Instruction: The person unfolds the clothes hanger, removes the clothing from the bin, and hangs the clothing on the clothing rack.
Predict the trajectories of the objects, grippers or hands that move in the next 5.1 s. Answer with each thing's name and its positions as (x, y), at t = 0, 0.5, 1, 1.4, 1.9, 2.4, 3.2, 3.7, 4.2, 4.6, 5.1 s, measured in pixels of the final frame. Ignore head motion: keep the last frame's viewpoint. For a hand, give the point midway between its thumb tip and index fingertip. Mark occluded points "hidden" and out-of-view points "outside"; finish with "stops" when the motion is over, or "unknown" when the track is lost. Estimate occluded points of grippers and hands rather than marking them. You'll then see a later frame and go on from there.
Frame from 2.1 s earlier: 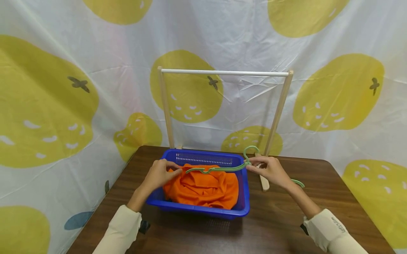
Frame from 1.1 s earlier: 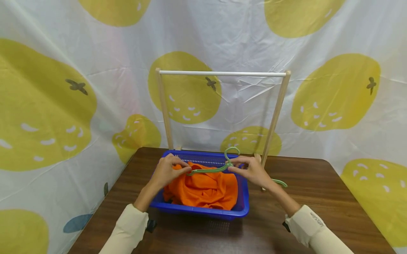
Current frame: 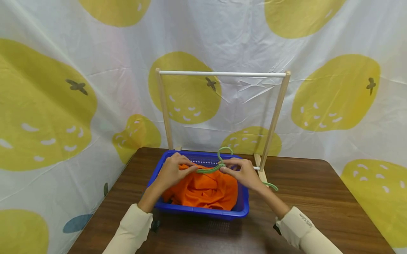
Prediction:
green clothes hanger: (221, 165) (224, 163) (219, 163) (221, 162) (221, 161) (214, 161) (213, 160) (217, 159) (213, 159) (210, 158) (207, 159)
left hand: (199, 166) (193, 168) (204, 168) (200, 163) (191, 167) (202, 166) (202, 162) (192, 165) (201, 162) (208, 161) (209, 160)
right hand: (222, 165) (227, 162) (221, 163) (223, 163) (224, 162) (217, 161) (217, 159) (220, 159) (215, 159) (213, 159) (211, 158)

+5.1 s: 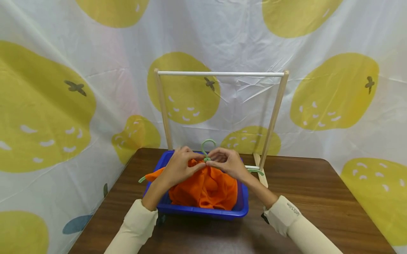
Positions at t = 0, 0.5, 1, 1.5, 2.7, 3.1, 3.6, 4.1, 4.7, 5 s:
green clothes hanger: (206, 159) (204, 158) (197, 154) (194, 152) (182, 154) (179, 158) (177, 160) (178, 161) (187, 157) (191, 157)
left hand: (208, 160) (206, 161) (200, 158) (197, 155) (187, 157) (184, 161) (183, 163) (182, 163) (192, 160) (195, 158)
right hand: (210, 158) (211, 162) (216, 161) (220, 181) (235, 165) (241, 161) (245, 159) (245, 156) (231, 154) (218, 153)

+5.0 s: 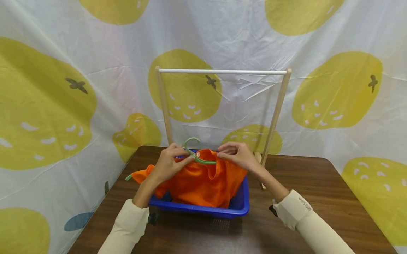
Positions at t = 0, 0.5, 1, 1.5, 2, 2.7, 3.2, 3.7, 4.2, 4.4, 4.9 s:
green clothes hanger: (193, 155) (190, 152) (191, 152) (196, 154) (194, 152) (199, 153) (194, 151) (200, 153) (198, 151) (201, 151) (203, 149)
left hand: (196, 157) (193, 154) (193, 153) (199, 155) (197, 153) (202, 155) (197, 153) (203, 154) (200, 153) (194, 152) (187, 159)
right hand: (220, 152) (225, 150) (227, 156) (215, 158) (223, 155) (216, 158) (228, 155) (217, 158) (217, 156) (220, 156) (221, 155)

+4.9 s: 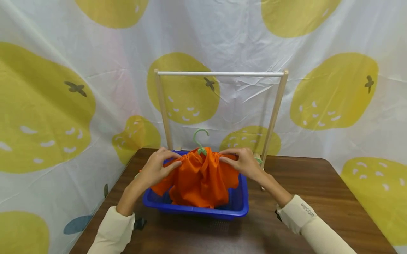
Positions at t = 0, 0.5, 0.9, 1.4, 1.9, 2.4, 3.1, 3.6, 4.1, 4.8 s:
green clothes hanger: (202, 150) (203, 150) (201, 146) (200, 126) (204, 98) (209, 87) (213, 93) stops
orange T-shirt: (199, 178) (199, 177) (200, 174) (201, 162) (202, 148) (204, 142) stops
left hand: (186, 160) (182, 161) (180, 157) (179, 141) (184, 114) (191, 102) (194, 106) (182, 111) (167, 131) (164, 162)
right hand: (220, 155) (223, 155) (234, 152) (253, 141) (256, 149) (249, 160) (243, 168) (239, 168) (226, 175) (208, 184)

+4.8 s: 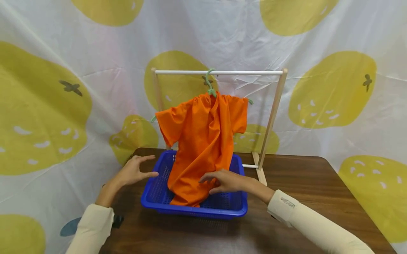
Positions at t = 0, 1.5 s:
right hand: (207, 185) (206, 174)

